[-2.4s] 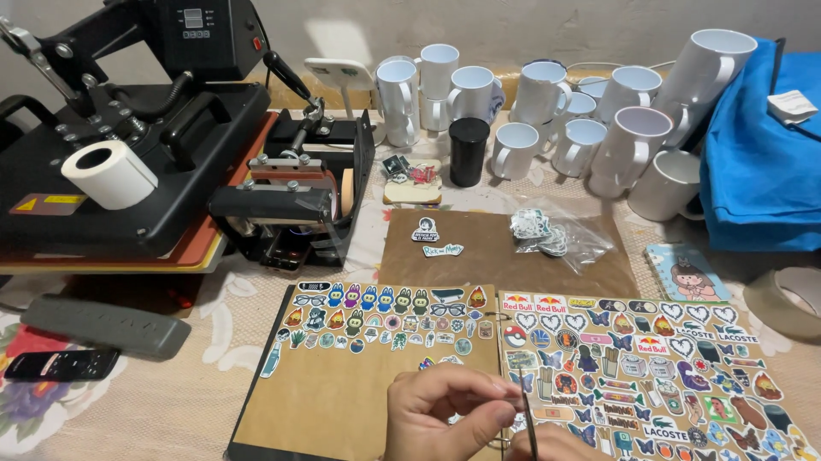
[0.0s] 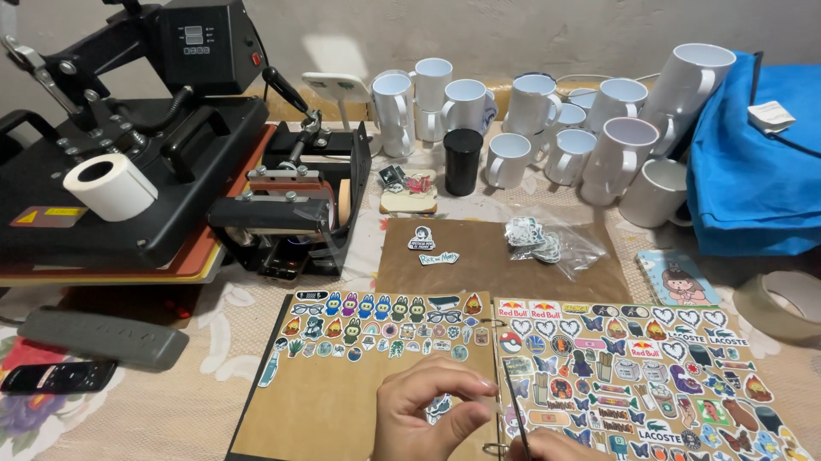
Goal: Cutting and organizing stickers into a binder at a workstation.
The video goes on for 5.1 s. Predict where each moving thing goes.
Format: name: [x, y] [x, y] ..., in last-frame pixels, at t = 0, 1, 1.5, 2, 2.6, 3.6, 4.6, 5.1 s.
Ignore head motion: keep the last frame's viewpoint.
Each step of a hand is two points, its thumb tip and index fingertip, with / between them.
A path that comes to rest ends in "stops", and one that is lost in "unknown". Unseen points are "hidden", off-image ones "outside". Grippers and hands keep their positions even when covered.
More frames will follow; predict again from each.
black-handled scissors: hidden [529, 409] [571, 381] [591, 431] [585, 426] [599, 368] stops
left hand: [490, 408]/[487, 392] [482, 376]/[461, 355] [471, 390]/[435, 330] [515, 452]/[463, 360] [506, 434]/[473, 357] [430, 319]/[408, 275] [445, 350]/[428, 302] [446, 349]/[431, 301]

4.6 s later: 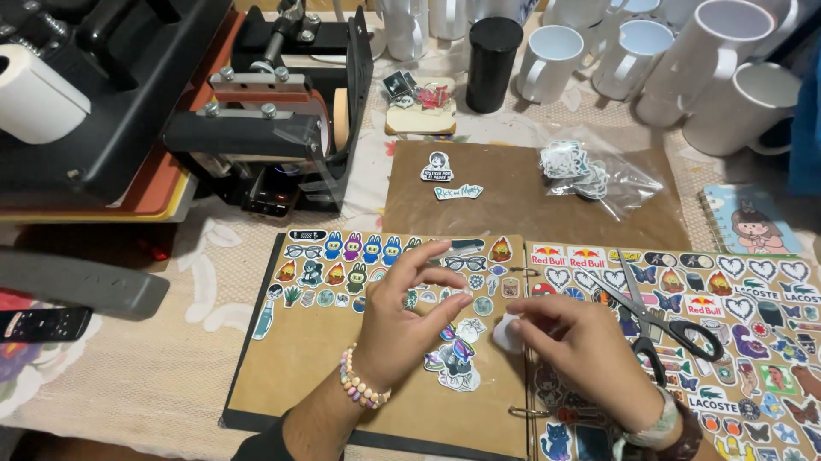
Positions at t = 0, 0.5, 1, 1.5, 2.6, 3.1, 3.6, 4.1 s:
left hand: [466, 297]/[448, 243] [468, 296]/[451, 242] [468, 298]/[456, 246] [483, 326]/[472, 275] [490, 362]/[486, 304] [489, 365]/[491, 306] [488, 366]/[499, 309] [490, 383]/[497, 314]
right hand: [515, 325]/[508, 312] [469, 338]/[460, 318] [466, 340]/[469, 324] [523, 363]/[503, 349] [531, 381]/[509, 358] [524, 385]/[509, 365] [506, 391]/[521, 387] [525, 402]/[511, 385]

